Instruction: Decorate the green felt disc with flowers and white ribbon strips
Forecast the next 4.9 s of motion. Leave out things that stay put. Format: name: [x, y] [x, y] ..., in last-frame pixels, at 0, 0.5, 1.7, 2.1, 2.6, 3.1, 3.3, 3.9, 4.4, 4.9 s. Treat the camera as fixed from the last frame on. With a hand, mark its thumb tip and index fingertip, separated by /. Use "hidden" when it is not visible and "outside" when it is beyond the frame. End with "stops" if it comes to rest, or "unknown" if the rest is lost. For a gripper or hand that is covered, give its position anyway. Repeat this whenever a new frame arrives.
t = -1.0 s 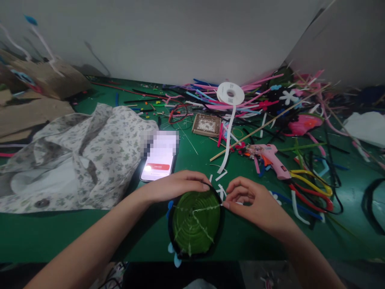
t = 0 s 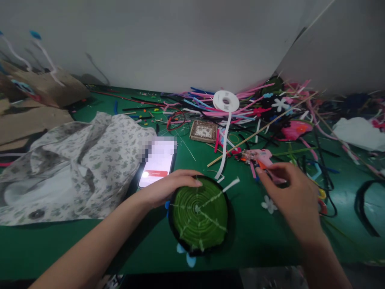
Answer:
green felt disc with black rim: [199, 214] [207, 163] [212, 171] [212, 172] [212, 171] [196, 168] [197, 174] [201, 185] [199, 189] [198, 193]
light pink glue gun: [262, 159] [271, 156] [271, 155] [271, 155] [270, 156] [267, 161] stops
short white ribbon strip: [231, 185] [200, 130] [209, 137] [209, 137] [209, 136] [203, 134] [210, 141] [220, 156] [219, 163] [225, 165]
short white ribbon strip: hidden hidden hidden hidden hidden [223, 198] [222, 199] [233, 191] [232, 194] [228, 204]
left hand: [204, 185]/[210, 181] [197, 166]/[195, 150] [204, 172]/[201, 156] [203, 171]/[200, 156] [203, 171]/[200, 156] [185, 152]/[183, 145] [186, 153]/[185, 147] [195, 163]/[197, 159] [197, 163]/[198, 160] [196, 164]/[199, 163]
right hand: [254, 174]/[261, 173] [268, 163]/[284, 159] [268, 166]/[281, 159] [266, 165]/[281, 160] [266, 165]/[280, 159] [235, 190]/[237, 191] [226, 200]/[226, 203] [237, 193]/[237, 197] [243, 197]/[237, 195] [246, 203]/[233, 204]

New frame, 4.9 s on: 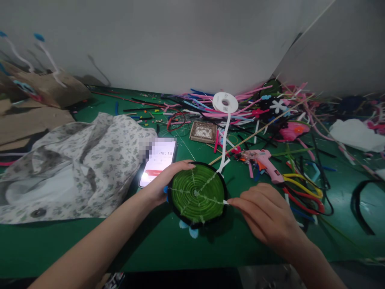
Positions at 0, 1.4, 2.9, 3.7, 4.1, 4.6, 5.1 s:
green felt disc with black rim: [197, 193] [197, 192] [206, 169] [208, 162] [207, 162] [208, 163] [195, 160]
short white ribbon strip: [224, 165] [224, 165] [202, 138] [195, 132] [194, 132] [195, 133] [188, 130]
short white ribbon strip: [227, 202] [228, 203] [230, 152] [224, 139] [223, 139] [229, 138] [218, 142]
left hand: [196, 164]/[198, 164] [194, 165]/[195, 165] [197, 169]/[197, 156] [202, 170]/[195, 150] [201, 170]/[195, 150] [200, 171]/[194, 151] [184, 157]/[182, 149]
right hand: [243, 202]/[231, 203] [245, 204]/[231, 206] [257, 165]/[269, 156] [263, 169]/[270, 157] [264, 170]/[270, 157] [260, 169]/[267, 157] [235, 189]/[234, 188]

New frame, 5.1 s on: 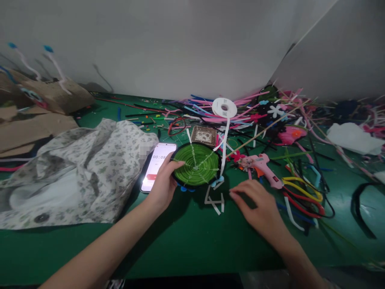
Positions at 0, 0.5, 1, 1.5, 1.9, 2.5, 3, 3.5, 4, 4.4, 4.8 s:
green felt disc with black rim: [196, 165] [200, 171] [200, 172] [201, 176] [203, 181] [203, 181] [203, 180] [203, 182] [205, 179] [206, 172] [207, 172]
light pink glue gun: [261, 166] [261, 166] [261, 166] [261, 166] [261, 166] [261, 166] [261, 166] [261, 166] [261, 166] [259, 164] [270, 162]
short white ribbon strip: [189, 136] [196, 138] [197, 139] [201, 141] [207, 150] [206, 151] [206, 152] [208, 154] [204, 151] [180, 156] [180, 165]
short white ribbon strip: [218, 147] [227, 154] [229, 155] [230, 160] [234, 170] [232, 170] [232, 169] [234, 173] [231, 164] [208, 142] [203, 144]
short white ribbon strip: [223, 202] [225, 201] [226, 194] [236, 191] [230, 196] [224, 194] [224, 194] [224, 196] [235, 190] [229, 156] [223, 149]
left hand: [185, 162]/[183, 154] [188, 165]/[186, 155] [188, 164]/[186, 154] [190, 165]/[189, 157] [193, 167]/[195, 161] [191, 167]/[192, 160] [191, 167]/[191, 160] [192, 169]/[193, 162] [192, 169]/[192, 161] [199, 183]/[198, 166] [199, 173]/[198, 167]
right hand: [235, 192]/[234, 191] [228, 199]/[228, 201] [230, 197]/[228, 197] [243, 195]/[235, 187] [245, 203]/[234, 197] [238, 204]/[227, 197] [234, 205]/[229, 198] [231, 198]/[224, 197] [242, 191]/[243, 171] [253, 172]/[267, 169] [265, 169]/[281, 169]

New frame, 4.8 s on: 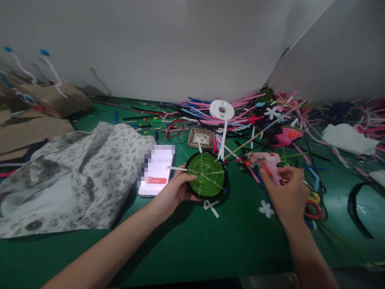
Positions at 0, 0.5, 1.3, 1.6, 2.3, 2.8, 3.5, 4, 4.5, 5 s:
green felt disc with black rim: [205, 175] [206, 173] [207, 175] [202, 171] [198, 171] [204, 182] [208, 187] [210, 190] [204, 170] [203, 170]
light pink glue gun: [268, 164] [258, 167] [257, 168] [262, 168] stops
short white ribbon strip: [178, 169] [178, 172] [178, 171] [169, 163] [165, 169] [172, 175] [176, 183] [179, 191] [183, 186] [181, 193]
short white ribbon strip: [200, 147] [196, 147] [197, 147] [192, 142] [184, 141] [201, 150] [210, 155] [212, 164] [188, 144] [182, 148]
short white ribbon strip: [220, 152] [215, 148] [217, 150] [215, 148] [210, 145] [225, 159] [232, 165] [233, 167] [205, 143] [203, 140]
short white ribbon strip: [211, 205] [211, 205] [211, 205] [211, 205] [221, 196] [238, 183] [236, 187] [235, 188] [218, 152] [219, 149]
left hand: [197, 176]/[196, 170] [200, 178]/[194, 171] [200, 180]/[196, 170] [193, 170]/[194, 169] [192, 171]/[194, 168] [200, 178]/[196, 168] [206, 187]/[197, 178] [207, 191]/[200, 180] [203, 185]/[192, 158] [204, 192]/[192, 157]
right hand: [262, 171]/[279, 171] [254, 176]/[269, 177] [254, 176]/[268, 179] [258, 173]/[267, 172] [229, 195]/[222, 194] [237, 184]/[236, 185] [233, 188]/[233, 189] [231, 186]/[232, 190] [254, 173]/[269, 168] [261, 175]/[273, 168]

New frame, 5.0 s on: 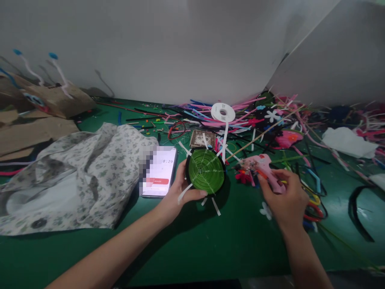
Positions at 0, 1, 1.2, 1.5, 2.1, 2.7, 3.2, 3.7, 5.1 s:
green felt disc with black rim: [206, 171] [205, 170] [204, 170] [204, 170] [205, 170] [204, 171] [204, 171] [196, 164] [204, 177]
short white ribbon strip: [184, 193] [184, 191] [184, 191] [183, 191] [184, 191] [184, 193] [178, 191] [173, 184] [174, 199]
short white ribbon strip: [185, 149] [183, 148] [183, 147] [182, 148] [183, 149] [182, 149] [180, 149] [168, 148] [184, 155]
short white ribbon strip: [205, 141] [204, 141] [204, 140] [203, 140] [203, 142] [204, 142] [203, 140] [192, 134] [210, 147]
short white ribbon strip: [221, 150] [220, 149] [220, 148] [219, 148] [219, 149] [220, 150] [221, 148] [213, 139] [231, 156]
short white ribbon strip: [205, 201] [205, 201] [205, 201] [205, 201] [205, 201] [205, 201] [205, 201] [205, 201] [238, 179]
left hand: [207, 192]/[195, 158] [207, 190]/[194, 157] [207, 190]/[194, 158] [207, 190]/[194, 157] [208, 191]/[193, 159] [208, 191]/[193, 158] [203, 192]/[193, 159] [197, 185]/[193, 158] [201, 194]/[194, 167]
right hand: [263, 176]/[274, 170] [261, 179]/[272, 189] [261, 179]/[272, 190] [261, 179]/[274, 190] [261, 178]/[274, 192] [263, 179]/[276, 196] [262, 178]/[278, 195] [255, 179]/[256, 179] [235, 180]/[236, 179]

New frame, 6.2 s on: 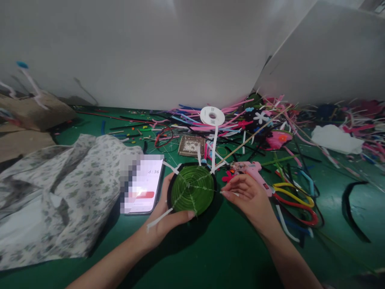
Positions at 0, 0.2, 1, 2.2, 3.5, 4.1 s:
green felt disc with black rim: [192, 190] [193, 191] [194, 193] [195, 195] [203, 209] [189, 186]
short white ribbon strip: [159, 219] [160, 219] [155, 219] [159, 225] [212, 267] [211, 221]
short white ribbon strip: [171, 167] [172, 167] [171, 167] [174, 171] [173, 231] [174, 218]
short white ribbon strip: [199, 157] [200, 157] [201, 159] [203, 160] [181, 182] [162, 176]
short white ribbon strip: [220, 165] [220, 166] [222, 171] [222, 172] [202, 170] [176, 156]
short white ribbon strip: [223, 193] [224, 193] [225, 198] [227, 198] [224, 177] [194, 153]
left hand: [196, 209]/[180, 172] [194, 209]/[181, 172] [192, 210]/[180, 177] [201, 216]/[182, 174] [203, 245]/[201, 185] [201, 213]/[186, 173]
right hand: [224, 192]/[232, 185] [224, 193]/[234, 186] [223, 195]/[235, 187] [222, 197]/[234, 190] [216, 196]/[224, 175] [243, 177]/[257, 165]

